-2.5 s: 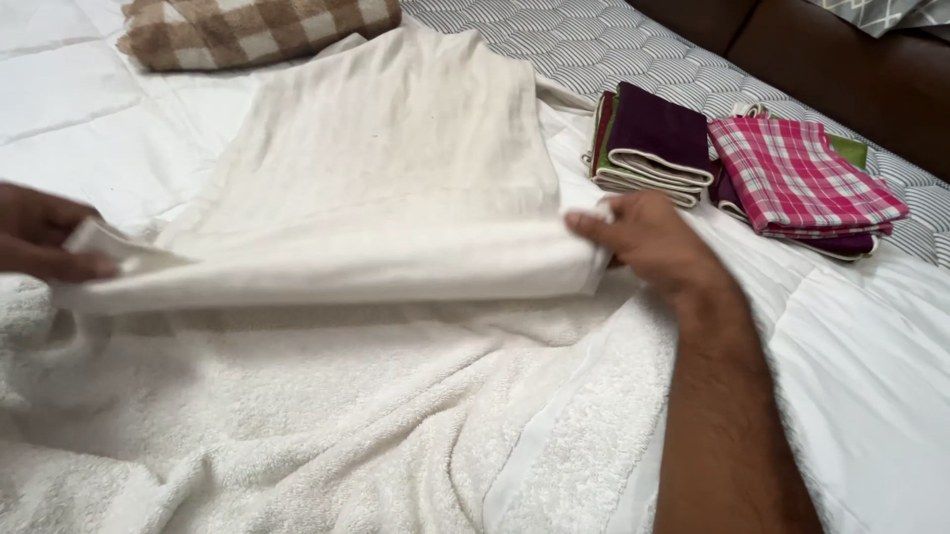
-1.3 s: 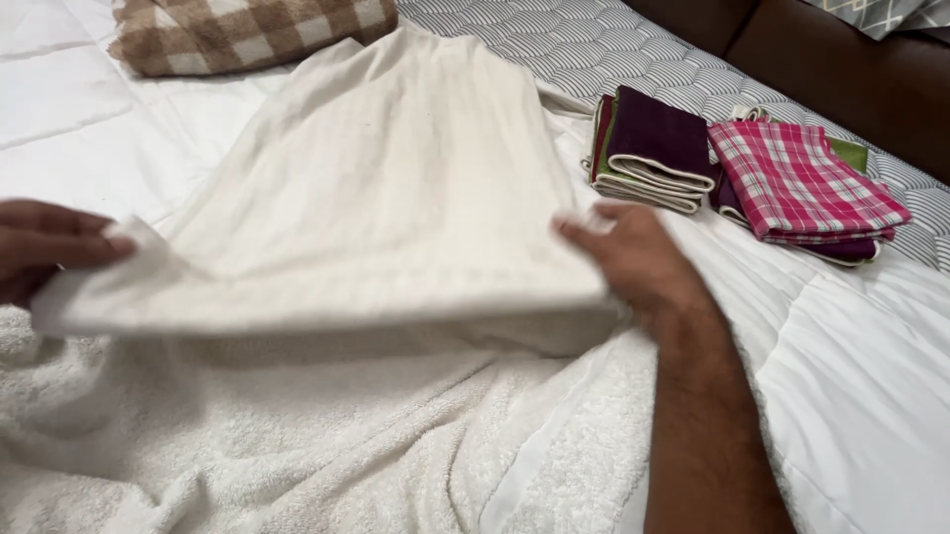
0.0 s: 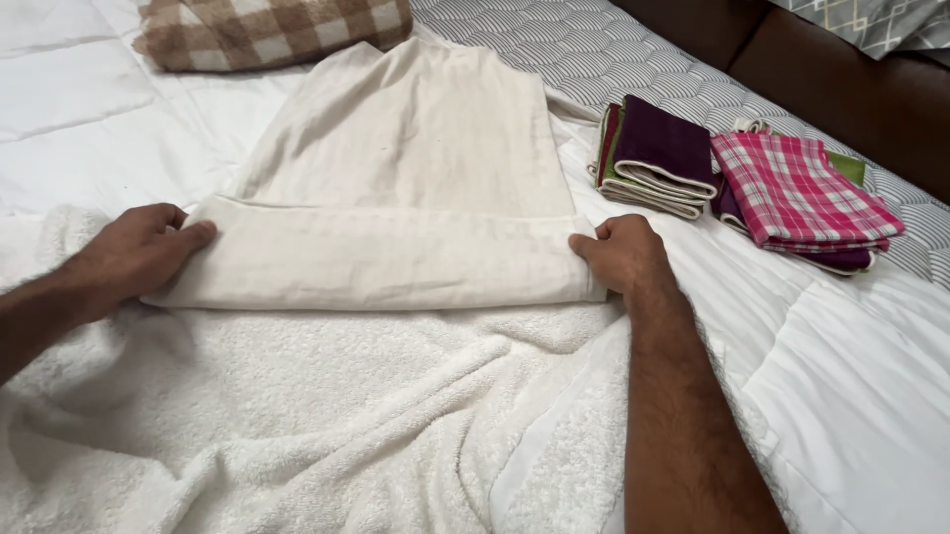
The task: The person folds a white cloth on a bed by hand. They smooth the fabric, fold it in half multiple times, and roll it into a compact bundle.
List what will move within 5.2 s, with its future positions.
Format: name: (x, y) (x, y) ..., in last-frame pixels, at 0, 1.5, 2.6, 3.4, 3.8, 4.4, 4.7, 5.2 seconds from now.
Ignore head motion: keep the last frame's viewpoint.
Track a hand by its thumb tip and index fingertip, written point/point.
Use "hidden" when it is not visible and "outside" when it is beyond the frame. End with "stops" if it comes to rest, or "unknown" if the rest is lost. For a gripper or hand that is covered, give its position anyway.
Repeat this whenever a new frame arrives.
cream white cloth: (401, 190) (413, 211) (401, 209) (396, 196) (389, 230) (399, 241) (393, 238) (388, 237)
left hand: (201, 224)/(182, 241) (247, 277)/(266, 238) (200, 257)/(162, 249) (135, 215)/(141, 232) (152, 291)/(123, 309) (160, 270)/(133, 266) (273, 249)/(273, 201) (257, 251)/(242, 206)
right hand: (575, 236)/(596, 243) (482, 256)/(527, 233) (542, 271)/(580, 267) (589, 234)/(587, 219) (559, 316)/(574, 295) (569, 271)/(600, 280) (462, 247)/(497, 216) (494, 249)/(535, 235)

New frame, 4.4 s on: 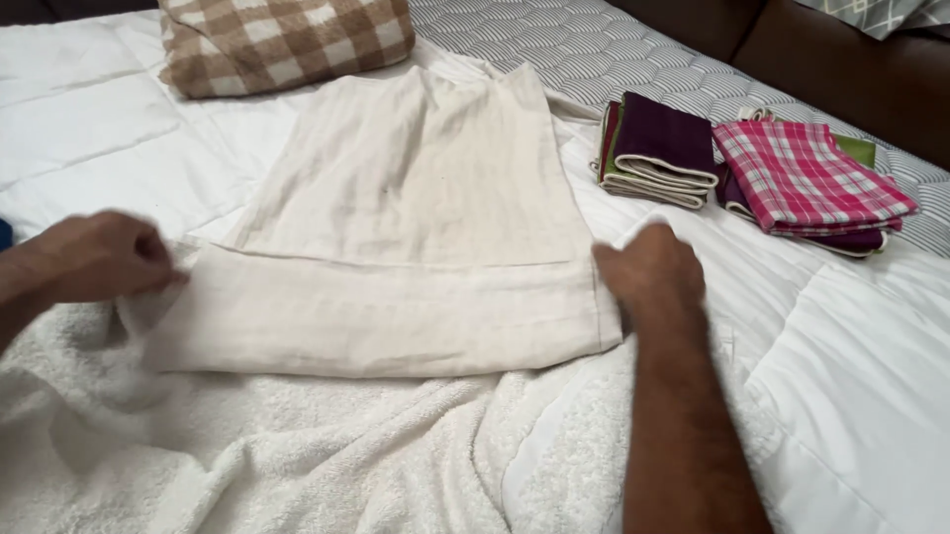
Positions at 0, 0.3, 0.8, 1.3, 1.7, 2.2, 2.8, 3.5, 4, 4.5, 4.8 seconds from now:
cream white cloth: (408, 237) (402, 235) (398, 235) (406, 236) (409, 240) (413, 235) (411, 234) (401, 243) (404, 204) (397, 186) (382, 202)
left hand: (186, 275)/(161, 273) (290, 251)/(289, 206) (275, 254)/(260, 213) (265, 229)/(256, 205) (335, 264)/(337, 225) (299, 245)/(298, 211) (308, 268)/(315, 232) (219, 383)/(236, 322) (146, 261)/(164, 258) (123, 156)/(146, 185) (131, 175)/(149, 204)
right hand: (578, 261)/(611, 269) (471, 242)/(505, 210) (504, 244)/(545, 229) (522, 239)/(571, 216) (432, 253)/(458, 214) (483, 240)/(517, 212) (529, 323)/(550, 233) (531, 389)/(545, 356) (590, 271)/(584, 263) (604, 169)/(619, 153) (627, 197)/(633, 176)

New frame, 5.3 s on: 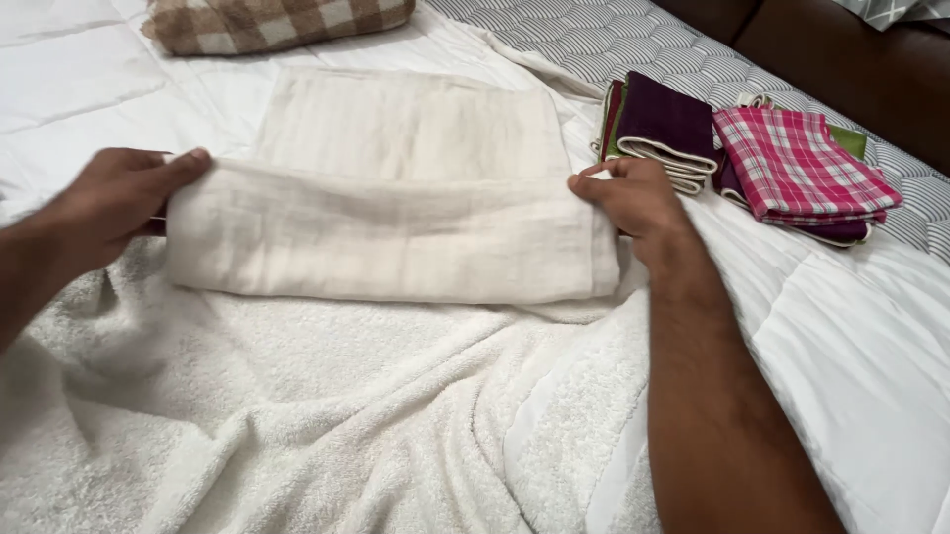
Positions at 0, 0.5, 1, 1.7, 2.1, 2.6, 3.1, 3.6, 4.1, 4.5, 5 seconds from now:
left hand: (196, 158)/(199, 192) (219, 201)/(192, 199) (225, 211)/(192, 191) (207, 179)/(195, 162) (304, 226)/(311, 185) (233, 201)/(227, 164) (221, 182)/(214, 188) (221, 182)/(215, 181) (289, 191)/(290, 169) (270, 205)/(270, 171) (250, 192)/(252, 165)
right hand: (572, 181)/(580, 179) (551, 231)/(601, 211) (579, 267)/(594, 234) (553, 192)/(560, 179) (456, 211)/(474, 179) (516, 209)/(560, 190) (555, 210)/(590, 220) (557, 201)/(581, 201) (458, 204)/(483, 171) (490, 206)/(540, 187) (543, 205)/(571, 189)

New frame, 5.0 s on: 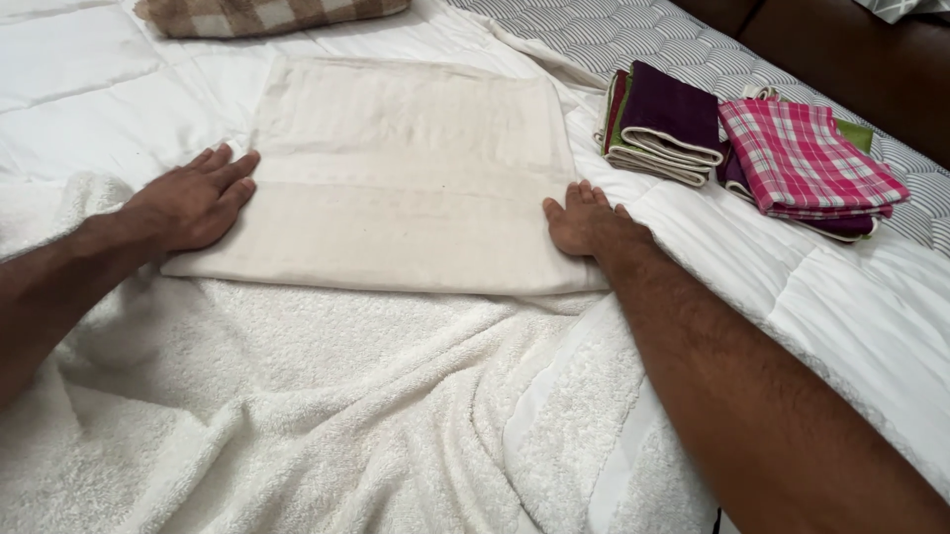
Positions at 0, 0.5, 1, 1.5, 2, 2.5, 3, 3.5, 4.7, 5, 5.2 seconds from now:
cream white cloth: (398, 181) (402, 188) (394, 176) (396, 152) (362, 215) (375, 212) (378, 206) (381, 209) (378, 215) (380, 215) (385, 220)
left hand: (249, 185)/(251, 157) (239, 301)/(267, 206) (154, 246)/(190, 212) unknown
right hand: (547, 201)/(575, 185) (521, 264)/(542, 244) (560, 273)/(555, 262) (600, 217)/(599, 189) (566, 212)/(576, 201) (551, 222)/(586, 197) (570, 191)/(587, 192) (567, 212)/(587, 217) (524, 209)/(569, 199) (428, 215)/(457, 172) (383, 260)/(400, 212)

